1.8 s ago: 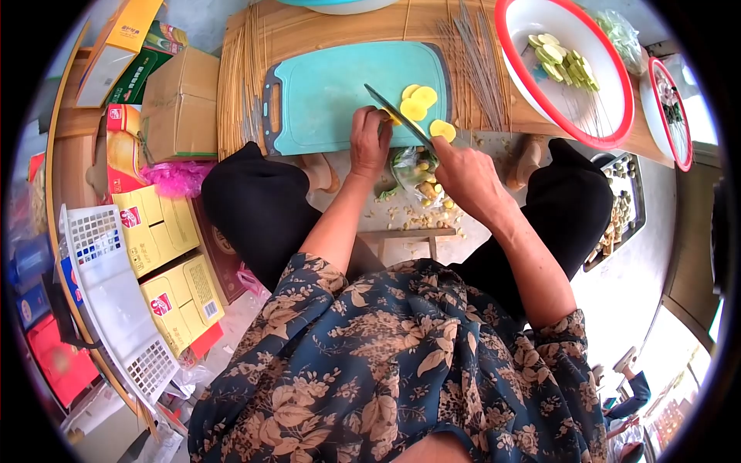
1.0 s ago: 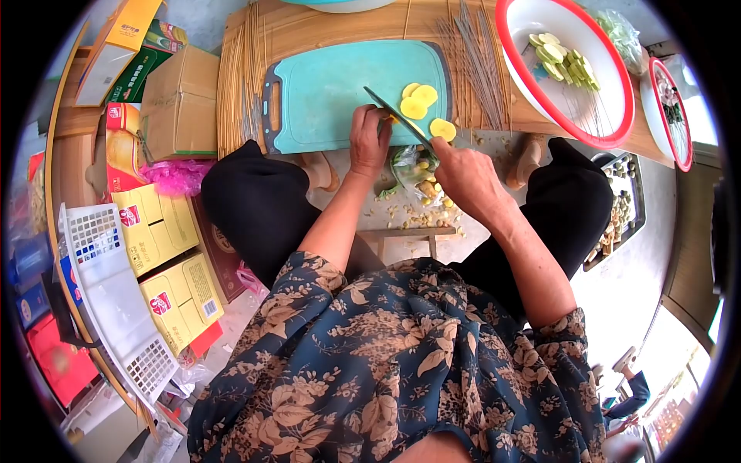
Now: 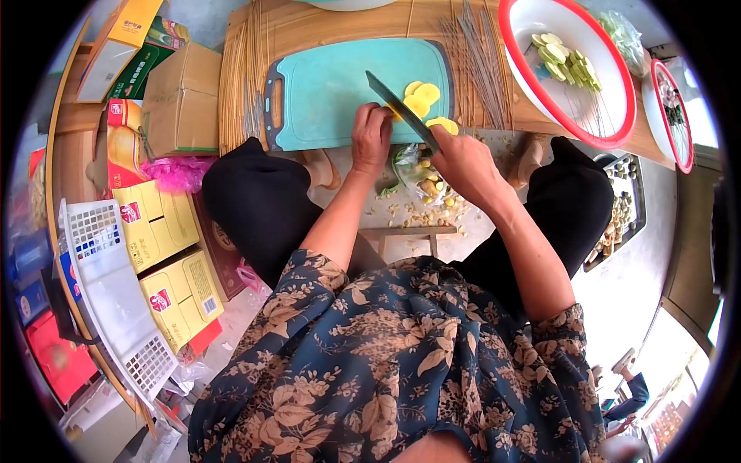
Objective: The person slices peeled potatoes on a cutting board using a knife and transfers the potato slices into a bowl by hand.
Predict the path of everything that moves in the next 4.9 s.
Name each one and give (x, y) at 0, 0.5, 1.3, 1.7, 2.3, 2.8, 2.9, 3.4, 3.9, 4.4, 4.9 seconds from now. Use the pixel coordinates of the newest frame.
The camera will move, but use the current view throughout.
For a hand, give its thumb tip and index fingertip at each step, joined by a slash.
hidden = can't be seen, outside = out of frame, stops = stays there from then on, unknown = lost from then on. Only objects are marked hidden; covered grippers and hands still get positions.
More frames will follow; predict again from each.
cleaver with wooden handle: (402, 110) (405, 117) (394, 107) (391, 104) (418, 96) (413, 109) (415, 112) (433, 121) (477, 94) (492, 89) (525, 81)
left hand: (389, 119)/(390, 112) (389, 119)/(389, 112) (389, 119)/(390, 112) (391, 123)/(389, 113) (398, 131)/(394, 130) (370, 124)/(366, 118) (397, 117)/(390, 102) (415, 105)/(411, 95) (373, 87)/(368, 75) (392, 88)/(391, 78) (379, 119)/(393, 109)
right hand: (441, 153)/(441, 144) (446, 159)/(446, 150) (432, 145)/(432, 135) (421, 141)/(423, 131) (446, 143)/(441, 136) (456, 142)/(440, 121) (455, 143)/(442, 123) (467, 151)/(465, 143) (510, 156)/(518, 134) (519, 150)/(526, 128) (525, 145)/(532, 123)

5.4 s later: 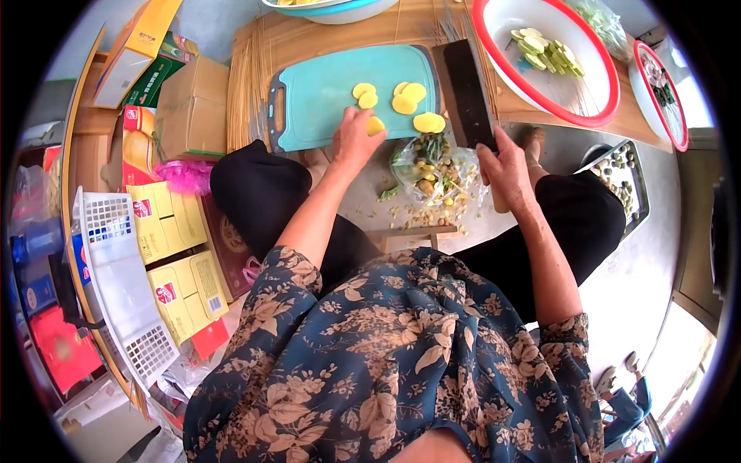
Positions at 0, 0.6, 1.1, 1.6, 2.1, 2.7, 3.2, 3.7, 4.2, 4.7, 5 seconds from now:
cleaver with wooden handle: (467, 95) (420, 125) (412, 130) (424, 124) (444, 116) (451, 110) (458, 125) (437, 176) (440, 175) (427, 146) (396, 145)
peeled potato piece: (375, 125) (376, 116) (378, 115) (375, 116) (362, 119) (346, 123) stops
thick round potato slice: (401, 89) (401, 89) (401, 89) (401, 89) (399, 88) (385, 83) (383, 118) (394, 132) (397, 132) (378, 137) (384, 132)
left hand: (379, 128)/(372, 114) (375, 118)/(366, 106) (376, 118)/(371, 107) (368, 119)/(372, 103) (387, 91)/(401, 81) (389, 89)/(390, 74) (382, 120)/(381, 102) (386, 131)/(387, 122) (388, 130)/(389, 123) (376, 136)/(368, 131) (382, 129)/(375, 127)
right hand: (478, 147)/(477, 138) (442, 174)/(447, 161) (436, 175)/(442, 166) (444, 167)/(444, 163) (457, 162)/(456, 159) (464, 158)/(462, 153) (465, 179)/(460, 155) (487, 211)/(476, 176) (490, 207)/(474, 175) (442, 201)/(445, 168) (421, 200)/(421, 167)

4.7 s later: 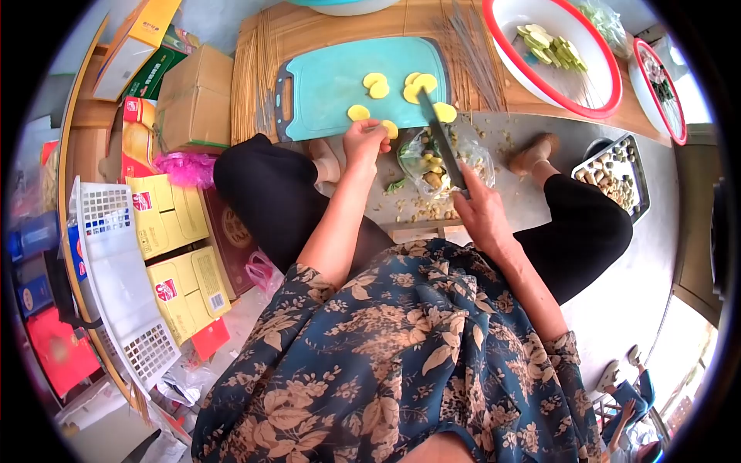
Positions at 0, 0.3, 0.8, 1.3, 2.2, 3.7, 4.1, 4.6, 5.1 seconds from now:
cleaver with wooden handle: (441, 139) (409, 137) (414, 143) (418, 140) (419, 132) hidden (417, 137) (414, 136) (426, 135)
thick round potato slice: (389, 130) (394, 125) (401, 122) (403, 121) (405, 122) (429, 113) (425, 108) (423, 105) (419, 104)
left hand: (386, 129)/(378, 123) (392, 122)/(385, 120) (399, 116)/(392, 119) (405, 116)/(396, 117) (406, 115)/(397, 117) (401, 110)/(415, 107) (404, 114)/(404, 104) stops
right hand: (456, 195)/(458, 161) (434, 194)/(434, 160) (441, 198)/(439, 166) (447, 199)/(444, 167) (449, 189)/(445, 160) unknown

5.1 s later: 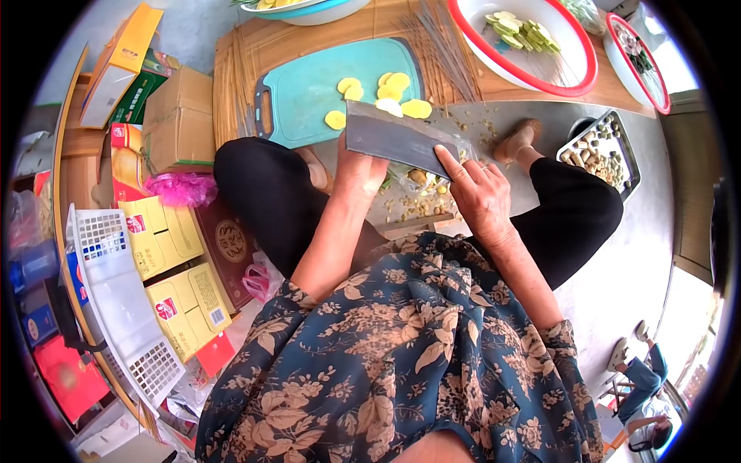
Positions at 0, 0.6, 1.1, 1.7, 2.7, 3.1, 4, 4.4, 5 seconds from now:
cleaver with wooden handle: (401, 138) (447, 128) (502, 134) (500, 147) (481, 154) (467, 140) (437, 135) (438, 134) (433, 138)
thick round potato slice: (389, 108) (376, 107) (374, 118) (360, 114) hidden hidden hidden hidden hidden
pile of potato slices: (394, 87) (394, 87) (394, 87) (394, 87) (388, 85) (375, 100) (364, 101) stops
left hand: (373, 119)/(375, 108) (368, 118)/(368, 107) (362, 122)/(368, 111) (351, 112)/(354, 106) (409, 116)/(409, 97) (413, 114)/(410, 91) (390, 134)/(365, 90) stops
right hand: (459, 181)/(440, 145) (479, 184)/(474, 150) (495, 187)/(496, 163) (495, 190)/(491, 188) (480, 200)/(478, 201) (466, 187)/(464, 186) (443, 173)/(441, 174) (443, 177)/(441, 171) (441, 178)/(439, 177)

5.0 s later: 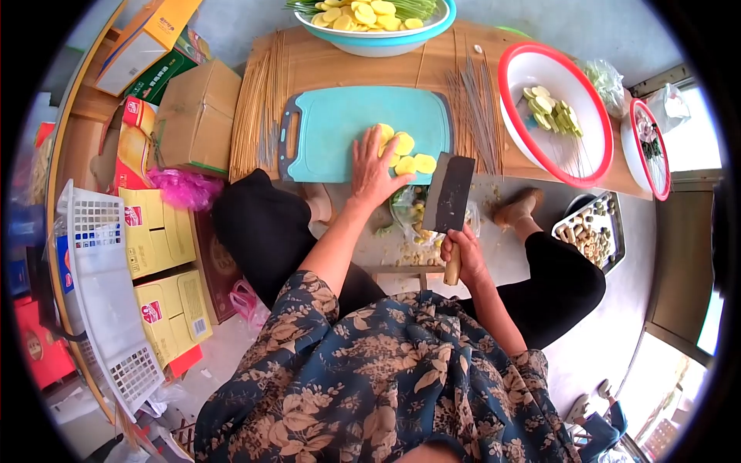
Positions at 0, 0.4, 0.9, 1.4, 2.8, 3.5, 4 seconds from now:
cleaver with wooden handle: (449, 193) (440, 196) (436, 180) (412, 167) (438, 88) (440, 186) (428, 189)
pile of potato slices: (401, 148) (401, 147) (399, 145) (401, 144) (361, 9) stops
left hand: (411, 177)/(398, 137) (414, 169)/(399, 132) (410, 159)/(384, 126) (416, 157)/(396, 124) outside (409, 166)/(404, 146) (410, 164)/(403, 144)
right hand: (450, 232)/(448, 231) (442, 234)/(439, 232) (440, 217)/(439, 216) (421, 201)/(417, 197) (449, 134)/(444, 135) (443, 226)/(442, 224) (430, 227)/(430, 226)

